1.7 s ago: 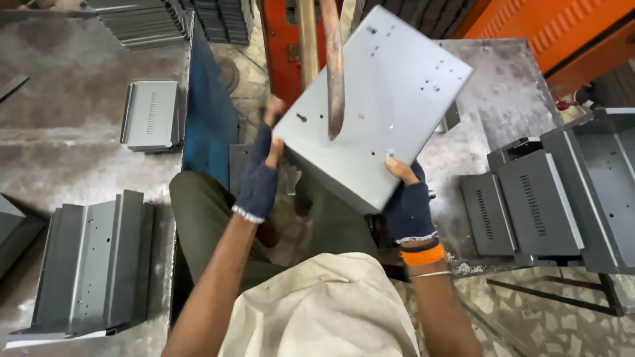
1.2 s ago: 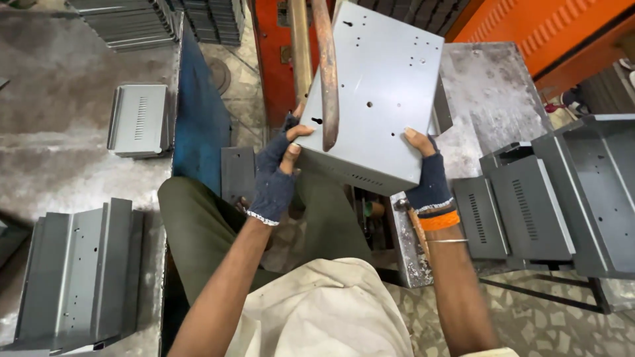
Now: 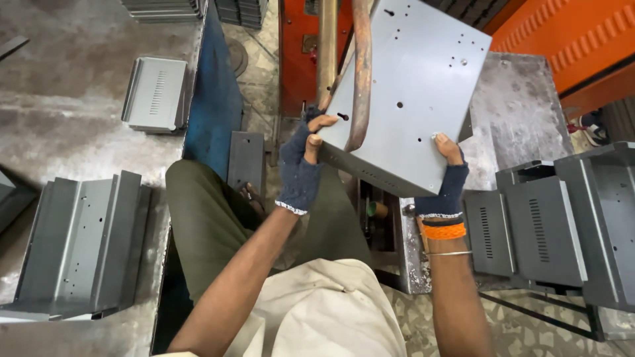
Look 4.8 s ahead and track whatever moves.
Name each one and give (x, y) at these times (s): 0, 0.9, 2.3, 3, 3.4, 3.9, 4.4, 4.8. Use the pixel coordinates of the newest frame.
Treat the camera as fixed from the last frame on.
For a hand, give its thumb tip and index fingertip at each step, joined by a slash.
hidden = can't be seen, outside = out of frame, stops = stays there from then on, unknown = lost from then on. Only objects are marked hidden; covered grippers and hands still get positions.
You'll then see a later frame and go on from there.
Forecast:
gray sheet-metal enclosure with vented end: (402, 99) (404, 88) (346, 75) (376, 115) (355, 127) (354, 129) (351, 156) (345, 158)
ball-peen hammer with wooden handle: (421, 230) (421, 230) (421, 230) (421, 230) (441, 239) (399, 246) (440, 239) (411, 237)
left hand: (320, 132)/(335, 120) (360, 153)/(350, 119) (270, 124)/(285, 114) (330, 149)/(313, 121) (328, 175)/(309, 144) (338, 182)/(317, 153) (339, 182)/(328, 165) (351, 183)/(320, 162)
right hand: (443, 145)/(431, 137) (454, 121)/(444, 116) (390, 118)/(386, 106) (404, 138)/(397, 131) (405, 195)/(437, 186) (386, 227)/(393, 216) (427, 210)/(416, 218) (408, 195)/(387, 209)

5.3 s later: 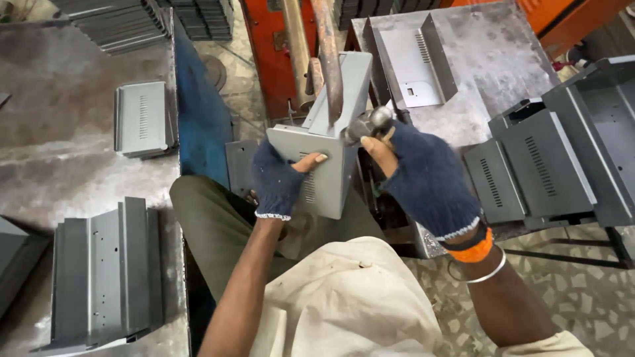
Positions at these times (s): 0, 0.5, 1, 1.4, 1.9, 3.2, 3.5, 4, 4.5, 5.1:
gray sheet-metal enclosure with vented end: (322, 134) (329, 117) (341, 135) (377, 110) (386, 101) (382, 89) (380, 91) (355, 142) (347, 170) (236, 105)
ball-peen hammer with wooden handle: (382, 154) (414, 194) (419, 195) stops
left hand: (324, 158)/(299, 141) (319, 148)/(270, 116) (311, 129)/(286, 90) (323, 134)/(301, 82) (323, 137)/(304, 90) (318, 119)/(300, 82) (303, 120)/(301, 90) (218, 142)/(252, 128) (266, 162)/(285, 171) (295, 84)/(277, 93)
right hand: (368, 139)/(383, 156) (400, 174)/(403, 170) (389, 118)/(393, 98) (357, 89)/(369, 98) (359, 88)/(370, 93) (346, 72)/(359, 80) (345, 79)/(359, 86) (344, 106)/(364, 136) (428, 150)/(402, 145) (324, 155)/(340, 89)

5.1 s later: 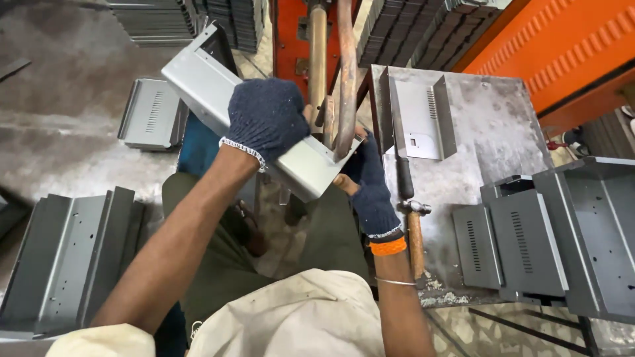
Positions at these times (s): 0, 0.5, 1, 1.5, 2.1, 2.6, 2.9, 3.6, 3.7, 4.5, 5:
gray sheet-metal enclosure with vented end: (253, 119) (259, 111) (262, 112) (261, 109) (266, 112) (268, 114) (275, 115) (259, 187) (262, 197) (281, 204) (325, 242)
ball-peen hammer with wooden handle: (416, 240) (416, 240) (416, 240) (416, 240) (416, 240) (416, 240) (416, 240) (420, 225) (418, 226) (409, 264) (415, 255)
left hand: (312, 110)/(293, 115) (304, 110)/(298, 108) (304, 110)/(298, 105) (307, 108)/(300, 102) (307, 116)/(305, 111) (313, 109)/(306, 105) (315, 109)/(307, 110) (303, 157)/(285, 173) (297, 168)/(283, 181) (319, 172)/(306, 191) (374, 222)/(356, 240)
right hand: (327, 182)/(354, 123) (328, 178)/(357, 134) (332, 171)/(355, 133) (335, 170)/(353, 132) (332, 175)/(357, 140) (359, 143)/(359, 120) (358, 151)/(361, 130) (408, 224)/(429, 223) (410, 228)/(419, 229) (394, 253)/(398, 239) (422, 219)/(411, 205)

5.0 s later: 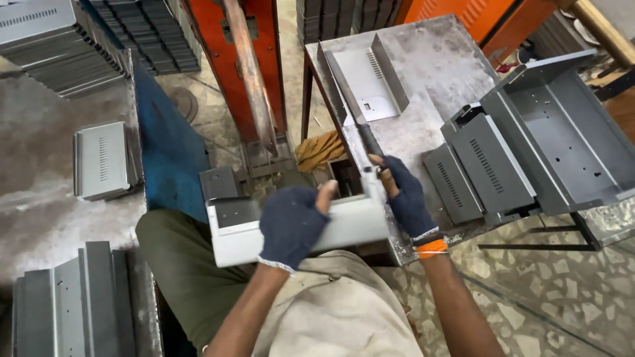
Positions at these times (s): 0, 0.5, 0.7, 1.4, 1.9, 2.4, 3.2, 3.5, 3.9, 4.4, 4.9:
gray sheet-metal enclosure with vented end: (300, 223) (525, 115) (593, 100) (537, 114) (526, 132) stops
ball-peen hammer with wooden handle: (392, 208) (398, 200) stops
gray sheet-metal chassis with holes: (69, 302) (69, 302) (69, 302) (69, 302) (69, 302) (78, 318) (138, 193) (161, 165) (179, 156) (134, 148) (273, 41)
small gray vented end panel: (102, 159) (102, 159) (102, 159) (102, 159) (102, 159) (102, 159) (102, 159) (102, 159) (97, 140) (61, 177) (168, 214)
left hand: (333, 188)/(324, 211) (470, 231)/(480, 198) (431, 205)/(447, 197) (324, 217)/(321, 226) (163, 245)/(110, 248) (128, 319)/(77, 320) (144, 220)/(135, 172) (112, 175)/(107, 168) (131, 151)/(104, 144) (70, 206)/(84, 192) (174, 199)/(194, 193)
right hand: (385, 172)/(373, 162) (571, 123)/(606, 122) (567, 93)/(634, 68) (528, 115)/(570, 100) (314, 186)/(323, 187) (270, 221)/(272, 214) (180, 200)/(169, 167) (208, 197)/(218, 170) (223, 197)/(236, 166) (195, 197)/(221, 166) (396, 116)/(413, 58)

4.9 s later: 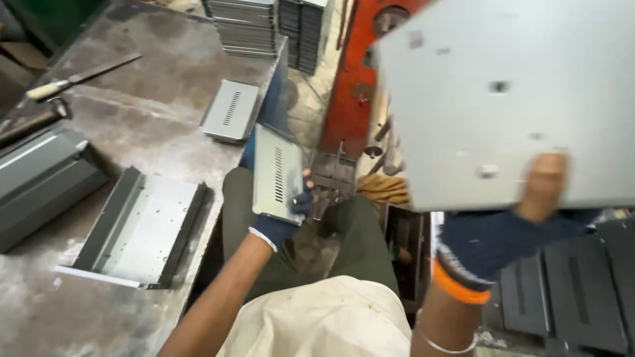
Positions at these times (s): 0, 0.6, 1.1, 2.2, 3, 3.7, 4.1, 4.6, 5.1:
gray sheet-metal chassis with holes: (511, 104) (488, 164) (474, 169) (468, 169) (470, 153) (476, 118) (477, 121) (472, 124) (467, 126)
small gray vented end panel: (278, 176) (341, 167) (362, 186) (378, 177) (382, 163) (392, 123) (396, 122) (392, 125) (386, 134)
left hand: (284, 166)/(305, 170) (321, 202)/(353, 177) (342, 169)/(355, 185) (351, 172)/(364, 190) (378, 190)/(354, 149) (397, 184)/(366, 114) (395, 183)/(369, 114) (397, 186)/(370, 116) (392, 191)/(366, 123)
right hand: (559, 209)/(591, 170) (487, 190)/(473, 183) (426, 213)/(431, 202) (437, 221)/(424, 201) (429, 197)/(439, 182) (440, 158)/(441, 144) (439, 153)/(443, 147) (435, 159)/(433, 146) (433, 164)/(439, 162)

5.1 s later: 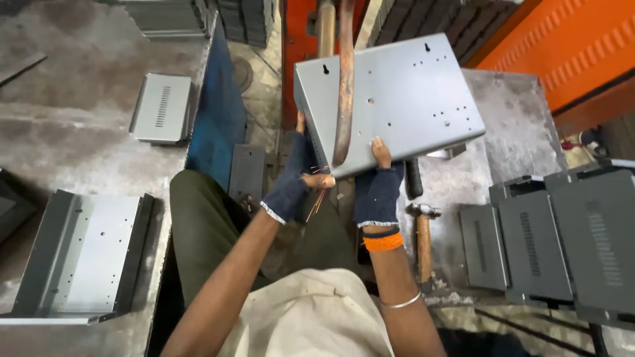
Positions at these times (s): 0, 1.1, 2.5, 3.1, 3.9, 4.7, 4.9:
gray sheet-metal chassis with holes: (389, 104) (391, 112) (391, 116) (389, 116) (402, 116) (398, 110) (398, 110)
small gray vented end panel: (311, 124) (368, 187) (364, 190) (366, 186) (374, 196) (371, 186) (374, 185)
left hand: (338, 178)/(299, 108) (315, 144)/(332, 132) (308, 143)/(306, 107) (314, 137)/(330, 124) (313, 150)/(334, 139) (314, 148)/(332, 135) (318, 148)/(337, 136)
right hand: (376, 142)/(382, 137) (430, 140)/(422, 140) (422, 161)/(412, 154) (421, 154)/(412, 147) (445, 163)/(440, 152) (437, 149)/(429, 144) (438, 150)/(429, 140)

